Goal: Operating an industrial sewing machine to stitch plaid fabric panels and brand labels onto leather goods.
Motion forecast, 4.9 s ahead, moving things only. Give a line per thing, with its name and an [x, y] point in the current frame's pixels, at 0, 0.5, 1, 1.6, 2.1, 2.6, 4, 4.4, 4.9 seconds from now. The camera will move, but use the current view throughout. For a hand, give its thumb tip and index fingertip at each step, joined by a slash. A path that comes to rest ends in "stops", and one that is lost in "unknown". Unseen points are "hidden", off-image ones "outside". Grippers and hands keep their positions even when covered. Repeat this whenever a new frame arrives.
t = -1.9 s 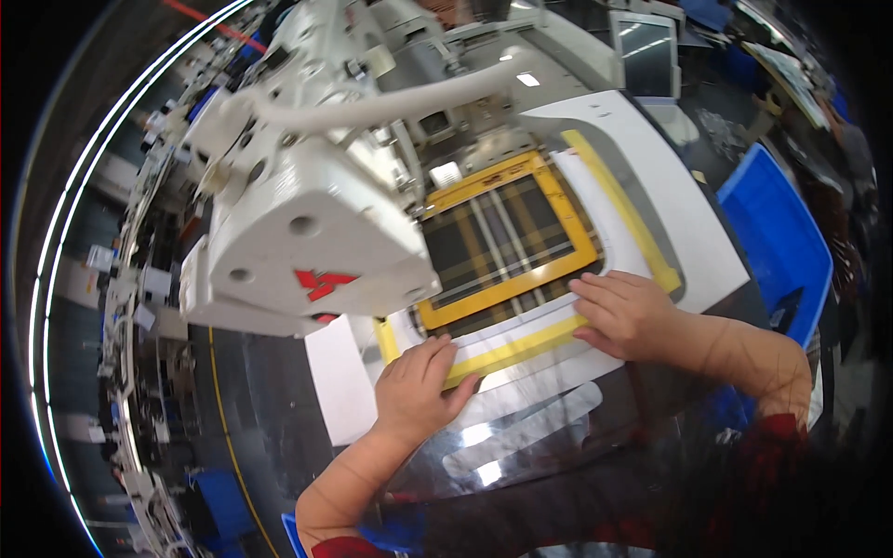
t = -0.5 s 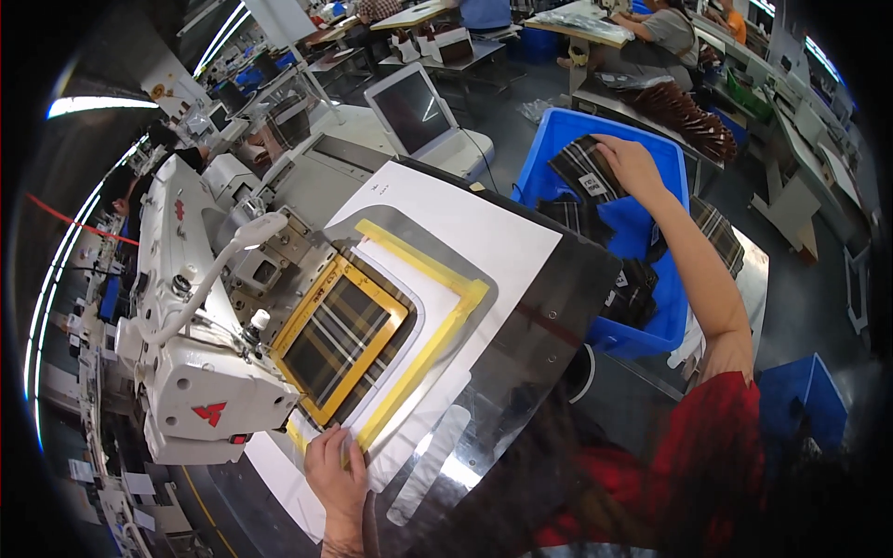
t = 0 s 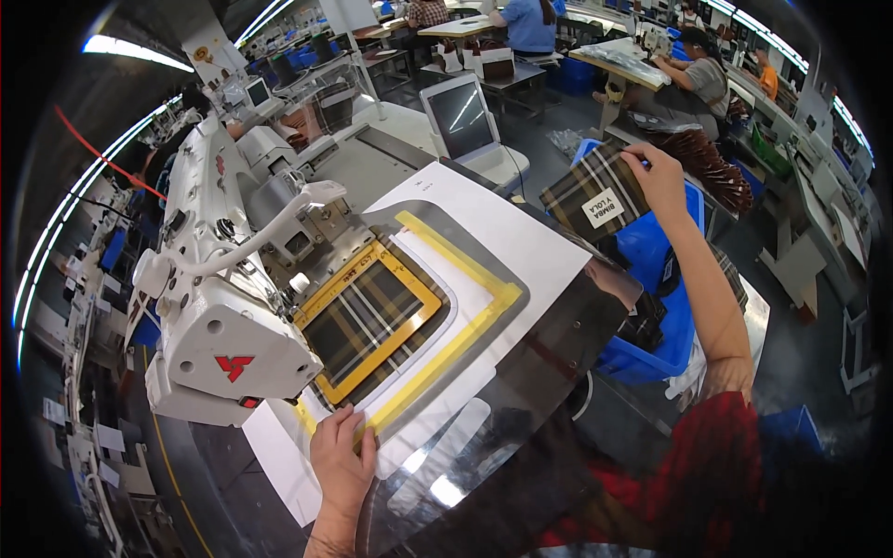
plaid fabric panel: [371, 319] [371, 319] [371, 319] [371, 319] [371, 319] [371, 319] [378, 382] [381, 382] [408, 372]
plaid pocket piece with brand label: [594, 198] [613, 206] [506, 203] [380, 328] [363, 326] [370, 316] [377, 310] [369, 312] [368, 335]
left hand: [368, 431]/[359, 416] [368, 431]/[359, 416] [369, 431]/[359, 417] [303, 411]/[296, 403] [316, 362]/[306, 339] [327, 365]/[316, 344] [323, 370]/[322, 350] [317, 368]/[316, 348] [310, 372]/[306, 351]
right hand: [625, 155]/[627, 150] [624, 167]/[632, 163] [543, 158]/[552, 155] [388, 275]/[389, 278] [367, 280]/[366, 273] [364, 394]/[348, 385] [369, 380]/[356, 375] [372, 385]/[356, 378] [341, 353]/[325, 340]

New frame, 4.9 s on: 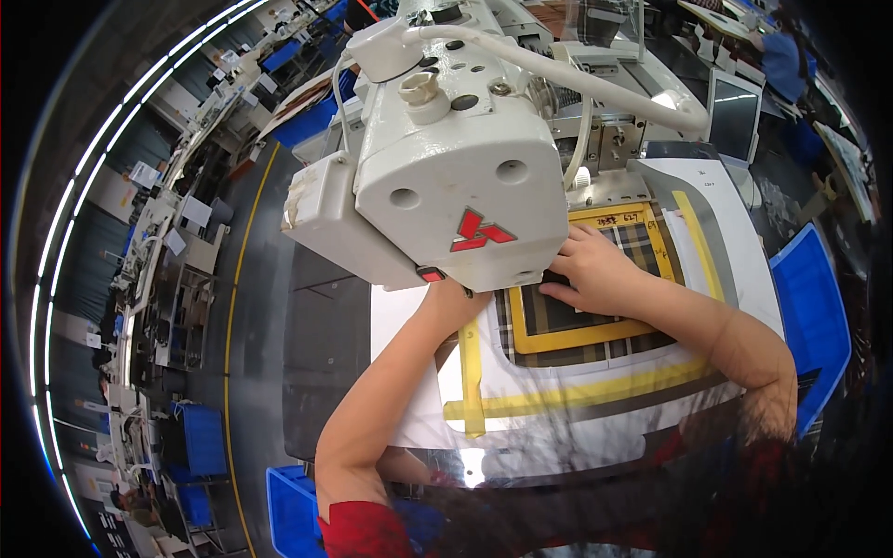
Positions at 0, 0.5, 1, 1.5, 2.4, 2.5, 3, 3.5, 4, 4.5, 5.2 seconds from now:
plaid pocket piece with brand label: [579, 286] [586, 292] [591, 289] [593, 289] [591, 287] [590, 287] [583, 290] [575, 294] [563, 293] [561, 284] [556, 275]
left hand: [487, 278]/[497, 255] [488, 272]/[484, 260] [522, 310]/[527, 288] [538, 319]/[548, 288] [533, 314]/[546, 288] [532, 315]/[544, 288] [572, 310]/[573, 267] [617, 310]/[614, 260] [615, 316]/[610, 255] [618, 328]/[621, 289] [616, 346]/[615, 307]
right hand: [546, 288]/[535, 263] [547, 296]/[535, 270] [637, 274]/[635, 243] [645, 273]/[641, 241] [642, 269]/[638, 241] [640, 270]/[637, 241] [633, 279]/[634, 247] [636, 285]/[629, 253] [649, 323]/[639, 306] [652, 332]/[643, 315] [645, 318]/[635, 307]

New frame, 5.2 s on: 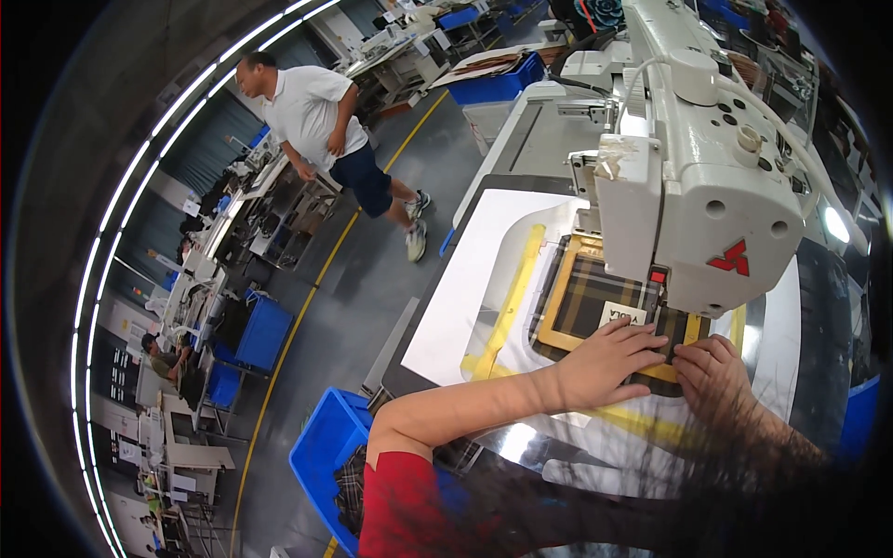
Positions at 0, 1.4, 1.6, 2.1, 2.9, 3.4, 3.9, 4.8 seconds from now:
plaid fabric panel: [586, 349] [586, 349] [586, 349] [586, 349] [684, 365] [518, 361] [356, 491] [356, 491]
plaid pocket piece with brand label: [621, 303] [620, 294] [620, 294] [620, 294] [693, 315] [501, 350] [355, 487] [355, 487]
white reinforcement strip: hidden hidden hidden hidden [689, 490] [689, 490] [650, 456] [648, 359]
left hand: [644, 392]/[660, 356] [607, 473]/[633, 461] [603, 453]/[628, 439] [640, 480]/[670, 456] [665, 454]/[700, 432] [472, 378]/[494, 356] [339, 437]/[333, 427] [615, 385]/[602, 374]
right hand: [683, 381]/[678, 364] [703, 347]/[705, 331] [704, 366]/[710, 343] [743, 371]/[743, 369] [751, 406]/[756, 395] [712, 453]/[722, 441] [681, 466]/[684, 462] [657, 350]/[668, 348]

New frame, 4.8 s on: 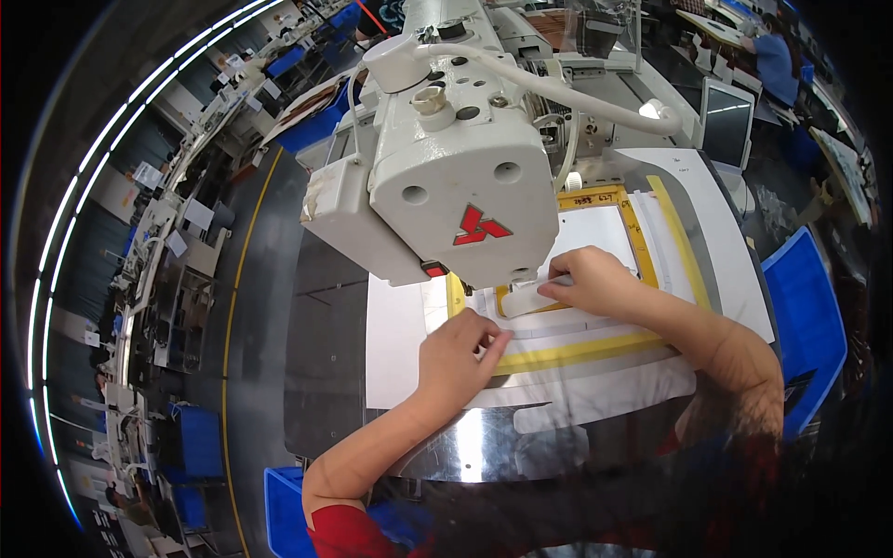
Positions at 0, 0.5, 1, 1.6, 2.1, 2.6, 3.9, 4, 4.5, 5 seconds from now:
white reinforcement strip: [530, 299] [547, 282] [562, 281] [505, 291] hidden hidden hidden hidden hidden hidden
plaid fabric panel: [332, 468] [332, 468] [332, 468] [332, 468] [332, 468] [313, 463] [358, 377] [364, 371] [488, 330] [526, 319]
left hand: [514, 337]/[498, 334] [539, 360]/[526, 305] [524, 358]/[520, 305] [544, 389]/[546, 375] [235, 442]/[234, 439] [350, 456]/[344, 458] [379, 294]/[381, 288] [386, 284]/[384, 274] unknown
right hand: [542, 289]/[554, 284] [562, 288]/[581, 279] [609, 270]/[634, 262] [517, 316]/[518, 297] [598, 379]/[597, 349] [570, 433]/[542, 415] [438, 380]/[415, 371] [437, 374]/[417, 361] [591, 345]/[577, 324] [602, 232]/[610, 226]

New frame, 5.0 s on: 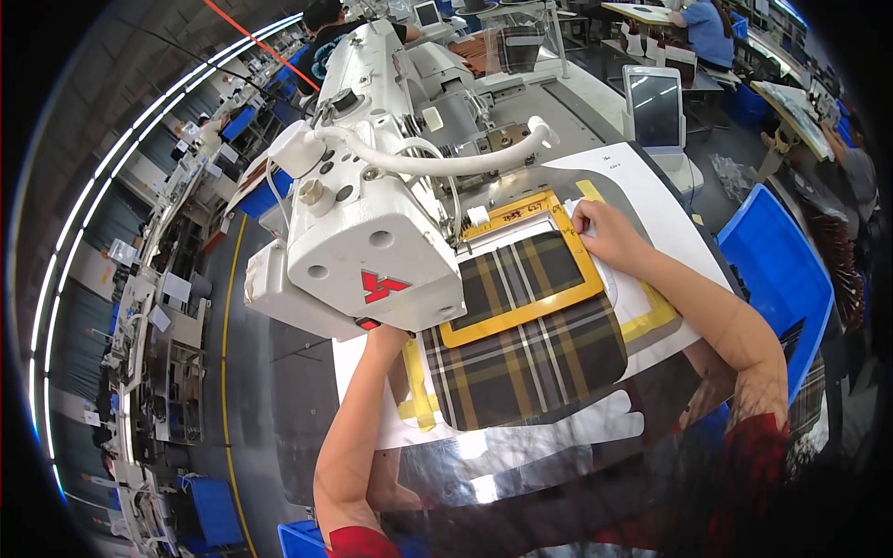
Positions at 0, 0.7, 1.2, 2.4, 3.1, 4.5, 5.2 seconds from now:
plaid fabric panel: [523, 329] [517, 286] [513, 277] stops
plaid pocket piece with brand label: hidden hidden hidden [738, 297] [721, 289] [585, 332] [510, 279]
right hand: [575, 234]/[582, 227] [598, 256]/[600, 243] [587, 366]/[583, 326] [763, 227]/[759, 223] [745, 279]/[747, 272] [622, 300]/[618, 293] [517, 250]/[516, 235]

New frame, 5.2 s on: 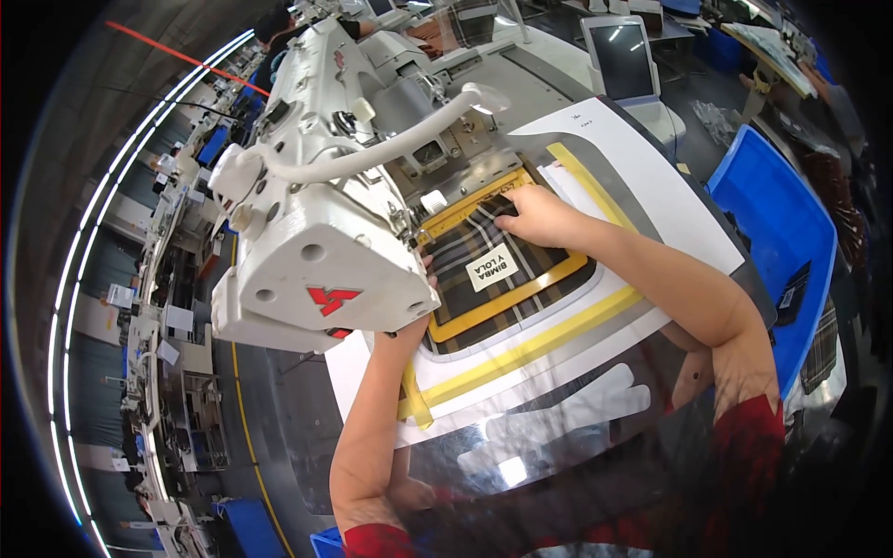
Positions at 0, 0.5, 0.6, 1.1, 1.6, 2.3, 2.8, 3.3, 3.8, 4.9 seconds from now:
plaid fabric panel: [516, 312] [516, 312] [516, 312] [507, 324] [494, 330] [483, 330] [483, 330] [500, 326] stops
plaid pocket piece with brand label: [495, 257] [511, 245] [512, 245] [519, 238] [517, 241] [514, 239] [522, 234] [509, 252] [511, 269] [504, 281]
left hand: [430, 285]/[424, 259] [435, 290]/[429, 263] [435, 293]/[433, 271] [439, 302]/[431, 278] [429, 299]/[427, 272] [429, 292]/[431, 272] [430, 290]/[432, 268] [417, 289]/[426, 268] [412, 294]/[408, 275] [452, 330]/[447, 294]
right hand: [496, 225]/[493, 210] [470, 332]/[452, 319] [470, 333]/[451, 322] [477, 332]/[456, 320] [481, 328]/[458, 316] [478, 324]/[461, 311] [480, 318]/[468, 305] [471, 294]/[460, 285] [455, 285]/[442, 267] [542, 239]/[530, 213]

